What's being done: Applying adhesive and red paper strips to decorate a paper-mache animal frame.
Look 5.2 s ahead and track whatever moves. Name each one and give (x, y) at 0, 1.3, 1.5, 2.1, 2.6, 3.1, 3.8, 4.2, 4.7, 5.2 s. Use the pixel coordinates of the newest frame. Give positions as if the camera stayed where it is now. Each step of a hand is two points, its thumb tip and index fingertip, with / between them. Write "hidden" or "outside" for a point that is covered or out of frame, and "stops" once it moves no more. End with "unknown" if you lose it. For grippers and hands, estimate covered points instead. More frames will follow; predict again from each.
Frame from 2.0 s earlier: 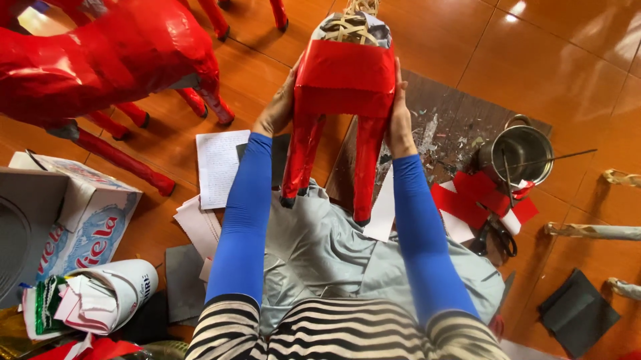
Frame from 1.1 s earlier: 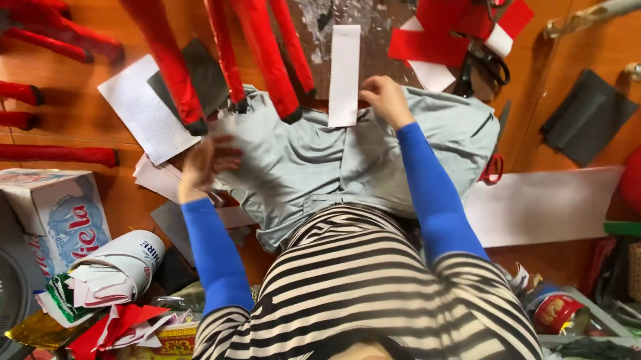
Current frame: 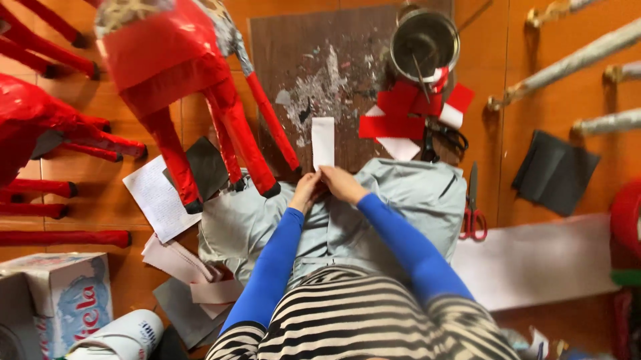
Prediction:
red paper strip with white back: (322, 143) (312, 159) (316, 159) (320, 173) (334, 165) (330, 161) (328, 156) stops
thin glue brush stick: (421, 77) (403, 93) (390, 88) (363, 130) (344, 159) (340, 181) (365, 200) (359, 169) (341, 138) (338, 145)
left hand: (316, 168)/(321, 174) (325, 173)/(318, 166) (327, 172)/(320, 165) (330, 170)/(323, 164) (345, 183)/(338, 177) (335, 182)/(342, 181) (324, 175)/(336, 173) stops
right hand: (322, 177)/(320, 173) (410, 118)/(403, 113) (400, 115)/(392, 112) (362, 161)/(358, 154) (371, 174)/(360, 164) (367, 201)/(356, 189) (392, 224)/(386, 215) (389, 198)/(378, 179) (362, 160)/(353, 142) (361, 173)/(348, 155)

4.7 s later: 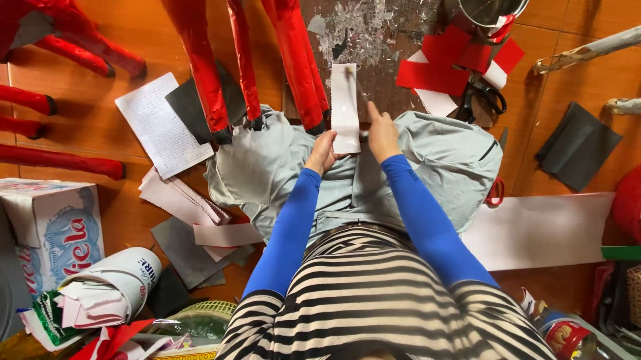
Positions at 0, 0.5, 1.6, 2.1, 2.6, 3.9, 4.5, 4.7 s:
red paper-mache horse with bare bamboo neck: (250, 40) (250, 40) (250, 40) (250, 40) (250, 40) outside outside outside
red paper strip with white back: (345, 108) (346, 109) (347, 102) (349, 100) (358, 108) outside outside outside
thin glue brush stick: (362, 93) (358, 102) (495, 26) stops
left hand: (334, 130)/(344, 127) (335, 130)/(345, 128) (340, 116)/(348, 114) (339, 115)/(330, 104) (332, 137)/(330, 126) outside outside outside
right hand: (378, 121)/(372, 99) (375, 136)/(364, 113) (359, 154)/(349, 142) (366, 122)/(366, 119) (380, 95)/(374, 83) outside outside outside

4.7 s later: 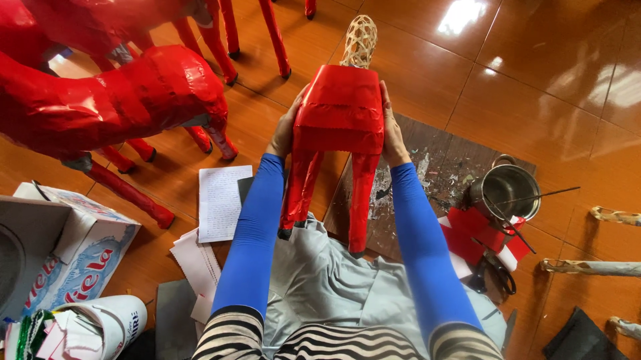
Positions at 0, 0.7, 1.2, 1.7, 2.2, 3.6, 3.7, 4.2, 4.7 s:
red paper-mache horse with bare bamboo neck: (340, 112) (341, 138) (408, 180) (399, 197) (389, 217) (313, 171) (314, 170) (318, 177) (318, 177)
left hand: (299, 98)/(311, 87) (305, 209)/(303, 186) (352, 221)/(349, 204) (351, 230)/(355, 223) (353, 220)/(356, 212) (333, 178)/(324, 162) (331, 177)/(321, 162) (291, 217)/(276, 204) (294, 211)/(273, 197)
right hand: (389, 100)/(381, 81) (362, 214)/(356, 198) (396, 242)/(404, 227) (392, 256)/(400, 240) (401, 247)/(400, 235) (343, 232)/(344, 213) (342, 232)/(343, 209) (381, 258)/(382, 249) (378, 265)/(376, 257)

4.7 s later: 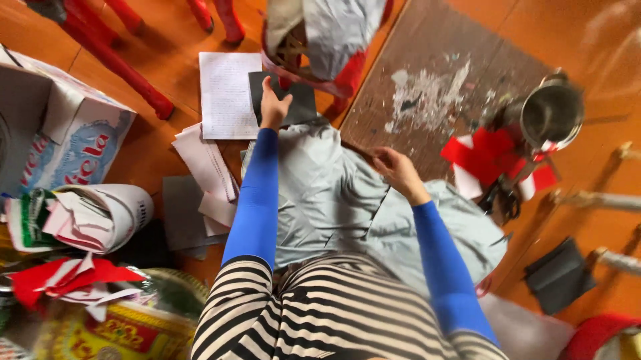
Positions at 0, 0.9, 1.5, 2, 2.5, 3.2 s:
red paper-mache horse with bare bamboo neck: (325, 35) (316, 6) (314, 17) (321, 38) (301, 70) (291, 66)
left hand: (292, 92)/(269, 71) (270, 80)/(262, 72) (268, 84)/(260, 72) (271, 88)/(264, 81) (276, 109)/(247, 80) (348, 184)/(351, 178)
right hand: (376, 158)/(376, 149) (248, 64)/(226, 30) (258, 79)/(233, 45) (246, 67)/(214, 22) (306, 38)/(308, 29) (338, 240)/(336, 246)

